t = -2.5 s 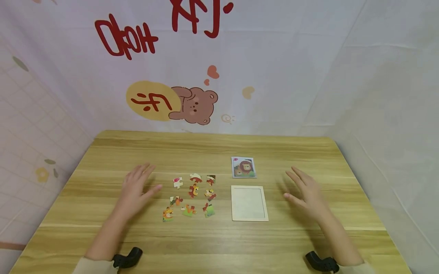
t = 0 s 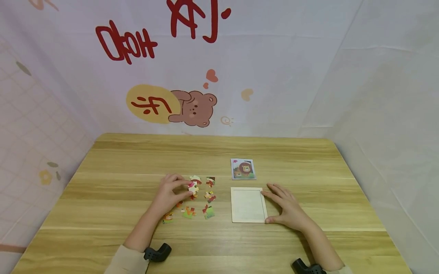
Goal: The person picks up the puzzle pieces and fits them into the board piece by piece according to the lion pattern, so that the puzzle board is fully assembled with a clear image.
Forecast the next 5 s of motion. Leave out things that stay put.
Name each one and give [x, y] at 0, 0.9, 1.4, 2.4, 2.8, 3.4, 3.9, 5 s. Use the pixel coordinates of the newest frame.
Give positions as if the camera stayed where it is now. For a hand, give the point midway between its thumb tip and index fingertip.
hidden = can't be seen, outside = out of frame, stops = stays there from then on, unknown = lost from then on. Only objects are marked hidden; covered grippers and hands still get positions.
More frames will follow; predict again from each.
white puzzle piece with pink flower: [193, 186] [222, 195] [233, 195] [237, 194] stops
left hand: [191, 191] [222, 198] [233, 197] [237, 196] [237, 195] [238, 196] [238, 195] [217, 186]

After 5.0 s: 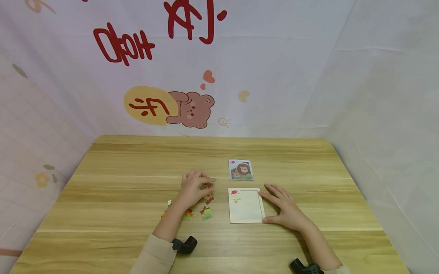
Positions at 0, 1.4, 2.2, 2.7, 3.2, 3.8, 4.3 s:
white puzzle piece with red mane top: hidden [194, 182] [197, 182] [206, 182] [222, 188] [240, 194] [245, 196]
left hand: [215, 187] [192, 181] [194, 183] [205, 185] [221, 192] [238, 197] [244, 198]

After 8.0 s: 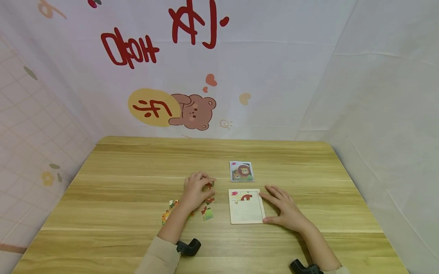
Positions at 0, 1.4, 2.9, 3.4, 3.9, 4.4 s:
puzzle piece with dark corner and mane: [211, 183] [213, 183] [248, 196] [253, 197] stops
left hand: [215, 187] [213, 185] [249, 197] [255, 198] stops

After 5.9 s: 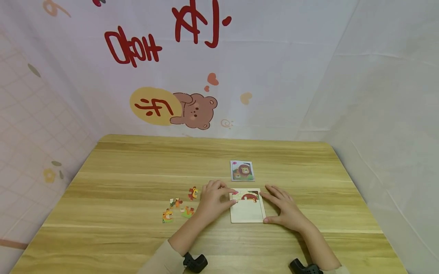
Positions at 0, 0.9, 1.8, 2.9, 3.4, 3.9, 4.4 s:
green and orange puzzle piece: [176, 202] [176, 202] [176, 203] [182, 203] [201, 207] [219, 208] [232, 206]
left hand: [236, 198] [195, 204] [174, 206] [179, 206] [199, 212] [217, 212] [230, 209]

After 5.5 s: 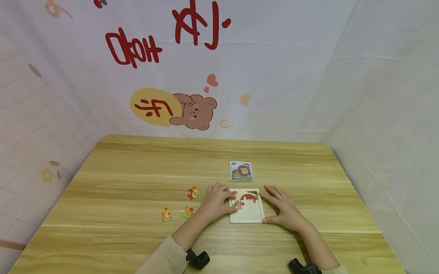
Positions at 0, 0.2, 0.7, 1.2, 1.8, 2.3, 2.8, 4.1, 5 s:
red and yellow lion face puzzle piece: [192, 193] [192, 193] [192, 193] [192, 193] [192, 193] [192, 193] [193, 193] [201, 193] [232, 203]
left hand: [237, 207] [237, 207] [236, 208] [223, 204] [204, 197] [193, 195] [191, 196] [199, 196] [230, 207]

